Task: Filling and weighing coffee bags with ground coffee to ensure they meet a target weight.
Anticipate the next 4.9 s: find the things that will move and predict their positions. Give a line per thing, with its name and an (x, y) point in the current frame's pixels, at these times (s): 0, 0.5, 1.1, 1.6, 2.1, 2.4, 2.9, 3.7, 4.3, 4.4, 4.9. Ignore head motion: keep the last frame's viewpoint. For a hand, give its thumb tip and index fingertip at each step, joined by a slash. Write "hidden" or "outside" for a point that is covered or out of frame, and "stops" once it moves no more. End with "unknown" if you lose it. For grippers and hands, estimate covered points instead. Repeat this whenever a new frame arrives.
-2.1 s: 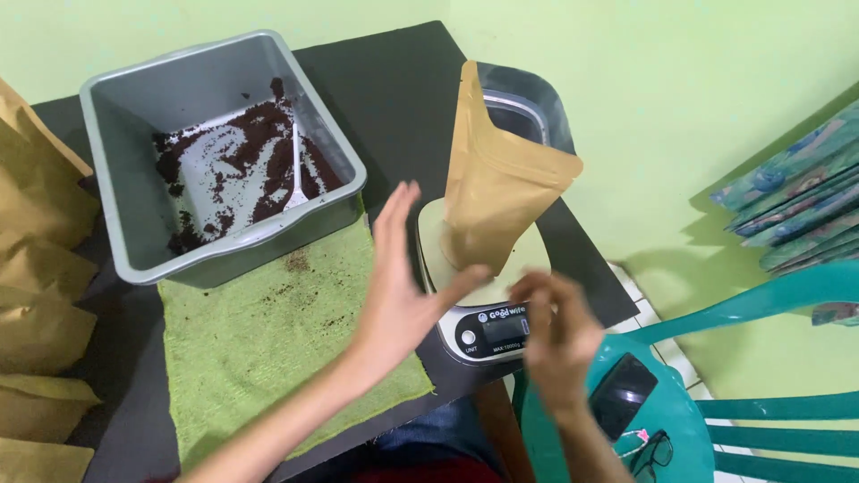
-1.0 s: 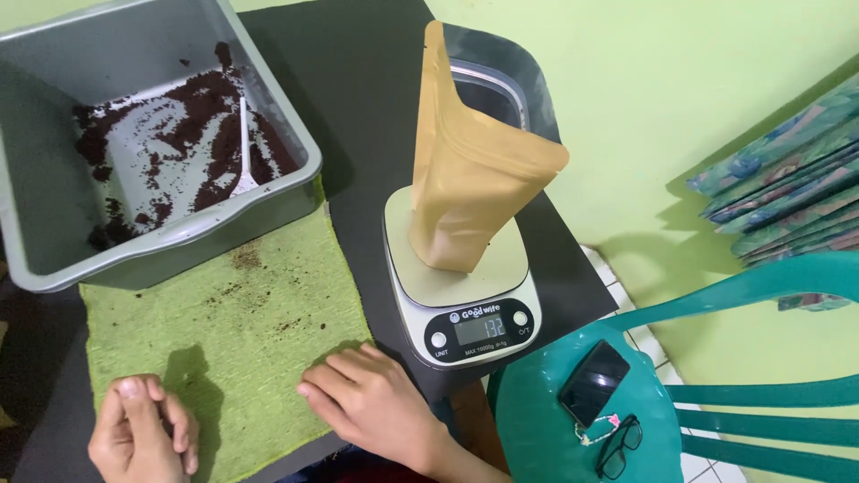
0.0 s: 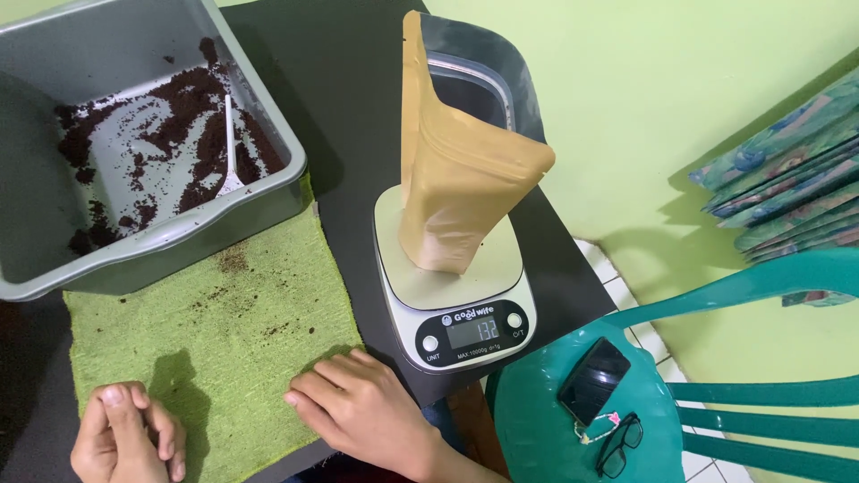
kraft paper pouch: (463, 158) (463, 158) (477, 158) (385, 199) (253, 339) (252, 319) (263, 384) (230, 399) (221, 414) (221, 417) (202, 426)
left hand: (113, 389)/(145, 406) (112, 390)/(147, 404) (126, 401)/(174, 401) (130, 422)/(97, 363) (120, 425)/(174, 397) (203, 404)/(208, 361) (205, 421)/(192, 370) (144, 420)/(125, 407) (134, 440)/(66, 410) (118, 444)/(77, 435) outside/(86, 405)
right hand: (291, 390)/(304, 395) (291, 392)/(303, 394) (467, 235)/(536, 191) (391, 254)/(404, 253) (288, 358)/(274, 344) (238, 400)/(264, 310) (245, 405)/(235, 349) (235, 369)/(240, 344) (220, 403)/(227, 367) (226, 398)/(234, 377) (177, 438)/(222, 338)

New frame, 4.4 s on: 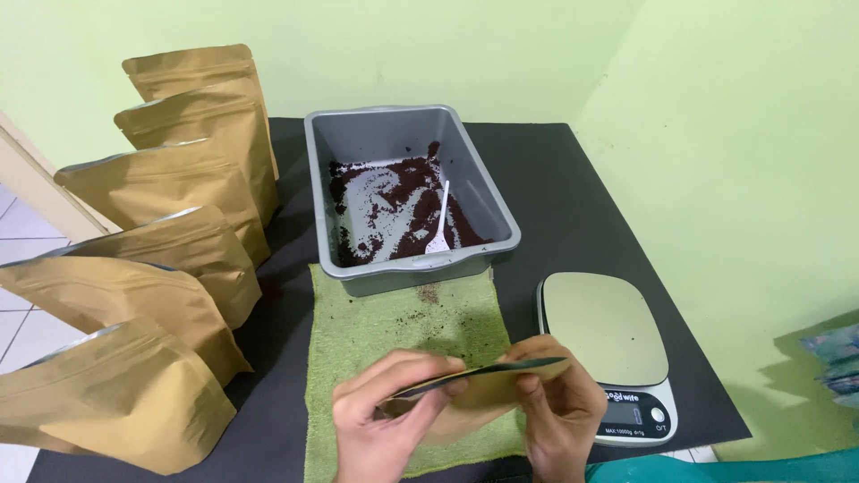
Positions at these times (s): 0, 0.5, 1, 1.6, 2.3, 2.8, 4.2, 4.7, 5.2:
kraft paper pouch: (472, 397) (467, 397) (472, 398) (465, 397) (463, 388) (466, 393) (88, 422) (115, 339) (171, 289)
kraft paper pouch: (134, 294) (134, 294) (134, 294) (134, 294) (134, 294) (134, 294) (134, 294) (161, 240) (216, 232)
kraft paper pouch: (127, 396) (127, 396) (127, 396) (127, 396) (127, 396) (127, 396) (127, 396) (210, 286) (131, 206)
kraft paper pouch: (188, 243) (188, 243) (188, 243) (188, 243) (188, 243) (188, 243) (188, 243) (199, 190) (228, 177)
kraft paper pouch: (168, 180) (168, 180) (168, 180) (168, 180) (168, 180) (168, 180) (168, 180) (145, 134) (143, 134)
kraft paper pouch: (199, 118) (199, 118) (199, 118) (199, 118) (199, 118) (199, 118) (199, 118) (197, 90) (198, 87)
left hand: (458, 381)/(458, 363) (494, 412)/(470, 346) (449, 400)/(440, 356) (390, 384)/(408, 383) (416, 379)/(438, 350) (447, 383)/(442, 348) (211, 452)/outside (218, 371)/outside (265, 319)/(87, 300)
right hand: (526, 374)/(510, 366) (486, 391)/(535, 333) (531, 377)/(520, 361) (539, 370)/(535, 370) (515, 368)/(535, 337) (524, 366)/(518, 349) (489, 367)/(488, 341) stops

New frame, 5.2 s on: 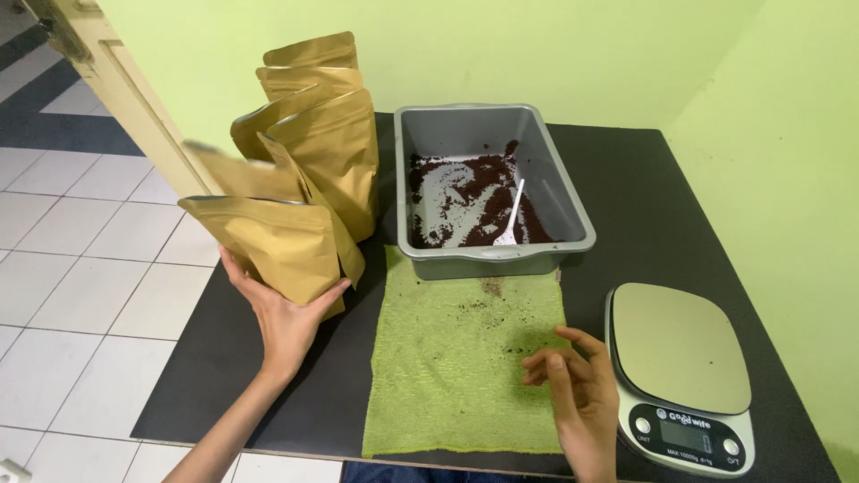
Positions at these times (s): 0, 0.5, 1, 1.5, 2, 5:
kraft paper pouch: (319, 204) (321, 217) (319, 198) (434, 255) (351, 368) (353, 365)
white plastic spoon: (513, 216) (513, 216) (513, 216) (513, 216) (513, 216) (567, 209)
left hand: (348, 285)/(219, 249) (316, 353)/(222, 306) (321, 368)/(287, 336) (392, 387)/(343, 331) (326, 374)/(329, 333) (333, 380)/(299, 352)
right hand: (553, 358)/(554, 333) (430, 319)/(418, 290) (356, 261)/(358, 269) (476, 317)/(487, 348) (576, 201)/(591, 174) (613, 212)/(611, 207)

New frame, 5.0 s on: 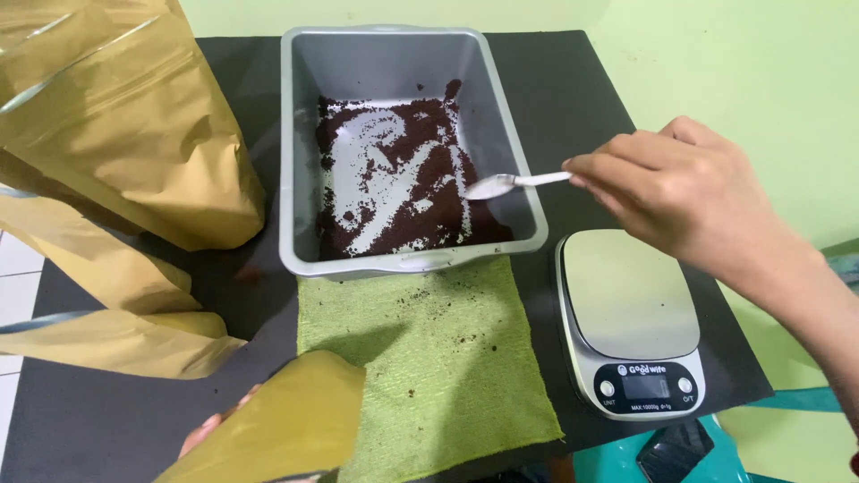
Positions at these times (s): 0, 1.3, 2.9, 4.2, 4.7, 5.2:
kraft paper pouch: (282, 427) (497, 378) (494, 352) stops
white plastic spoon: (521, 181) (560, 235) stops
left hand: (258, 458)/(202, 422) (532, 411)/(538, 418) unknown
right hand: (577, 179)/(574, 172) (574, 430)/(554, 412) outside unknown

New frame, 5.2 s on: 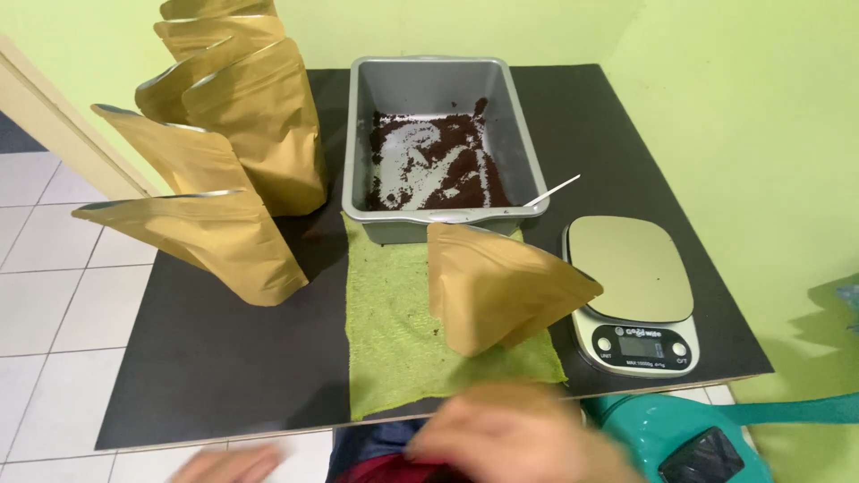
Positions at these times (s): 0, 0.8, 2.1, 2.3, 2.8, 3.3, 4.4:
kraft paper pouch: (497, 288) (514, 287) (509, 300) (509, 301) (511, 306) (502, 286) (523, 309)
left hand: (303, 457)/(326, 413) (530, 272)/(540, 229) (513, 291)/(527, 291) (509, 293)/(528, 284) (511, 271)/(522, 272) (564, 327)/(516, 288) (579, 379)/(458, 218)
right hand: (427, 439)/(407, 429) (534, 249)/(502, 251) (540, 277)/(531, 289) (535, 270)/(528, 289) (530, 291)/(568, 292) (532, 244)/(566, 258) (558, 398)/(530, 305)

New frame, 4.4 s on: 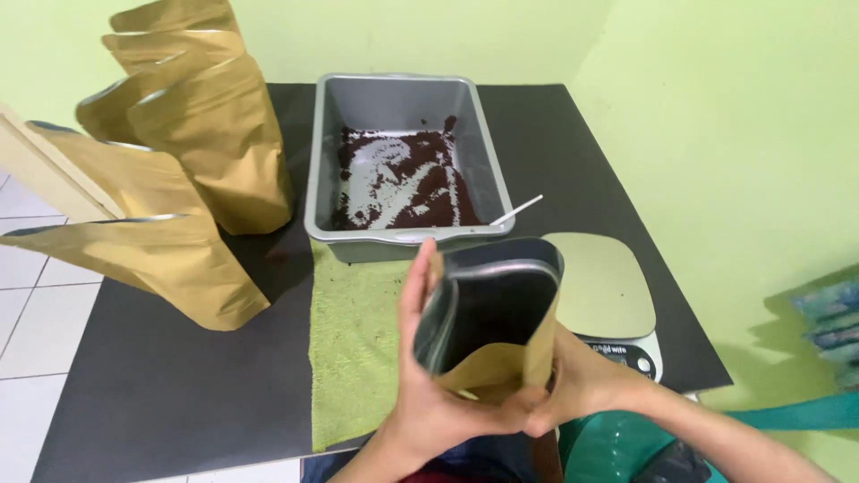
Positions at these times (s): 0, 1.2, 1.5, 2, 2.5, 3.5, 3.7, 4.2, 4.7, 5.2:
kraft paper pouch: (490, 329) (459, 86) (455, 74) (449, 60) (464, 79) (467, 78) (478, 81) (496, 98) (550, 136) (544, 138)
left hand: (535, 409)/(415, 243) (414, 366)/(418, 361) (414, 366)/(417, 365) (415, 367)/(418, 365) (414, 368)/(419, 366) (415, 367)/(419, 364) (414, 366)/(419, 365) (415, 366)/(420, 363) (365, 359)/(364, 333) (249, 283)/(57, 274)
right hand: (522, 422)/(495, 325) (514, 57)/(434, 72) (501, 43)/(428, 59) (504, 36)/(436, 33) (507, 58)/(433, 68) (513, 39)/(465, 50) (525, 55)/(469, 58) (539, 114)/(506, 63) (511, 181)/(544, 128) (590, 203)/(619, 163)

